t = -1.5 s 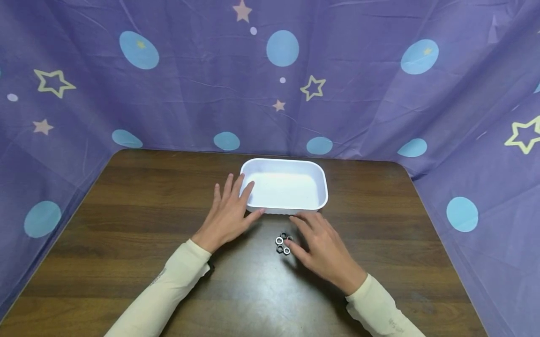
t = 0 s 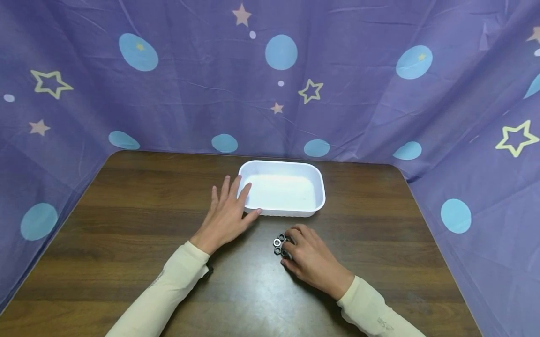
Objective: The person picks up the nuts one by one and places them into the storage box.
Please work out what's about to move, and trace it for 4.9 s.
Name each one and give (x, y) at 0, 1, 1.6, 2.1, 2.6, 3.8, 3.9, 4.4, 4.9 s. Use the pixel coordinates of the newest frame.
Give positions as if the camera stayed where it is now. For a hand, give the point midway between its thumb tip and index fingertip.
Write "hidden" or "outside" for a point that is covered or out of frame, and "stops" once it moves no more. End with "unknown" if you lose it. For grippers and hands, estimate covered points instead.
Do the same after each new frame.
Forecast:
silver hex nut: hidden (287, 256) (297, 239) (298, 223) (299, 194) (283, 180) (281, 182) (269, 188) (266, 190)
right hand: (277, 255) (284, 258) (293, 241) (294, 225) (295, 196) (278, 181) (277, 183) (266, 190) (262, 192)

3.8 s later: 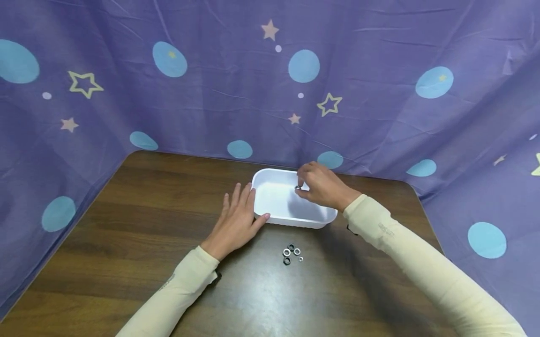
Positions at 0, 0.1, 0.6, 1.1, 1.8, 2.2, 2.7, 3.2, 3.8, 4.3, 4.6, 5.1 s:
silver hex nut: (298, 188) (296, 190) (283, 196) (279, 197) (280, 202) stops
left hand: (254, 200) (254, 201) (254, 200) (255, 200) (256, 200) (255, 199) (255, 200) (254, 202) (255, 209) (265, 216) (269, 224) (275, 233)
right hand: (293, 189) (291, 191) (279, 197) (276, 200) (285, 197) (301, 196) (313, 200) (321, 200) (325, 203) stops

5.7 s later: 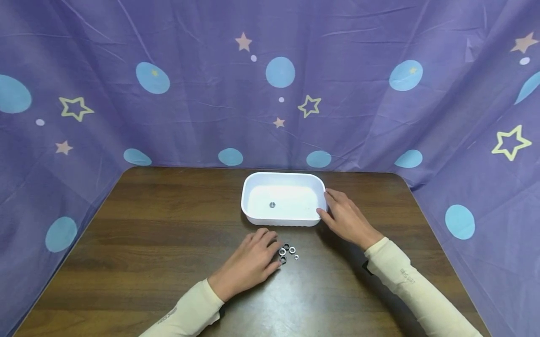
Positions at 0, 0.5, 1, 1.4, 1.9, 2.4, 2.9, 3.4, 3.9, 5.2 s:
black hex nut: (283, 260) (283, 260) (283, 260) (279, 262) (273, 254) (273, 234) (272, 210) (274, 203) (283, 198) (301, 198)
left hand: (275, 253) (278, 259) (278, 260) (275, 260) (266, 252) (266, 233) (265, 211) (266, 204) (274, 198) (292, 198)

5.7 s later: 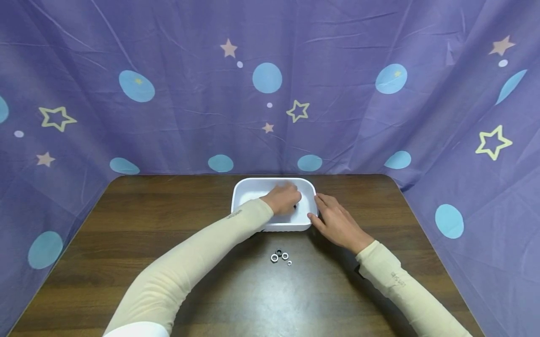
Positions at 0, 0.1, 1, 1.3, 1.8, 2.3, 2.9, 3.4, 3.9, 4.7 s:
left hand: (286, 205) (287, 206) (290, 205) (289, 203) (287, 201) (274, 197) (266, 196) (261, 196) (255, 197) (240, 198)

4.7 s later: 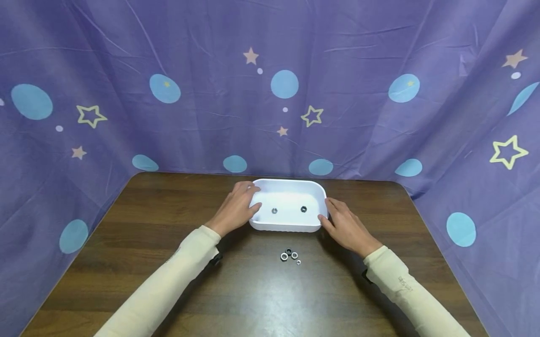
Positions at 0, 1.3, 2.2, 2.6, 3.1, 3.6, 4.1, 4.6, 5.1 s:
right hand: (317, 207) (316, 208) (314, 219) (310, 224) (305, 231) (301, 237) (298, 244) (294, 250) (290, 252)

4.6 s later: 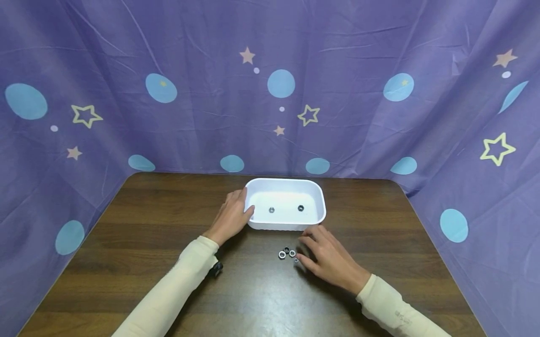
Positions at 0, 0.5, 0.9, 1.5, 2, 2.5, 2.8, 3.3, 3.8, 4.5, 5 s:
silver hex nut: (292, 253) (292, 253) (292, 253) (292, 253) (291, 254) (291, 254) (292, 255) (294, 257) (295, 251) (300, 239) (301, 232)
right hand: (291, 248) (288, 251) (287, 254) (287, 257) (286, 258) (285, 257) (286, 257) (287, 257) (290, 252) (294, 241) (295, 233)

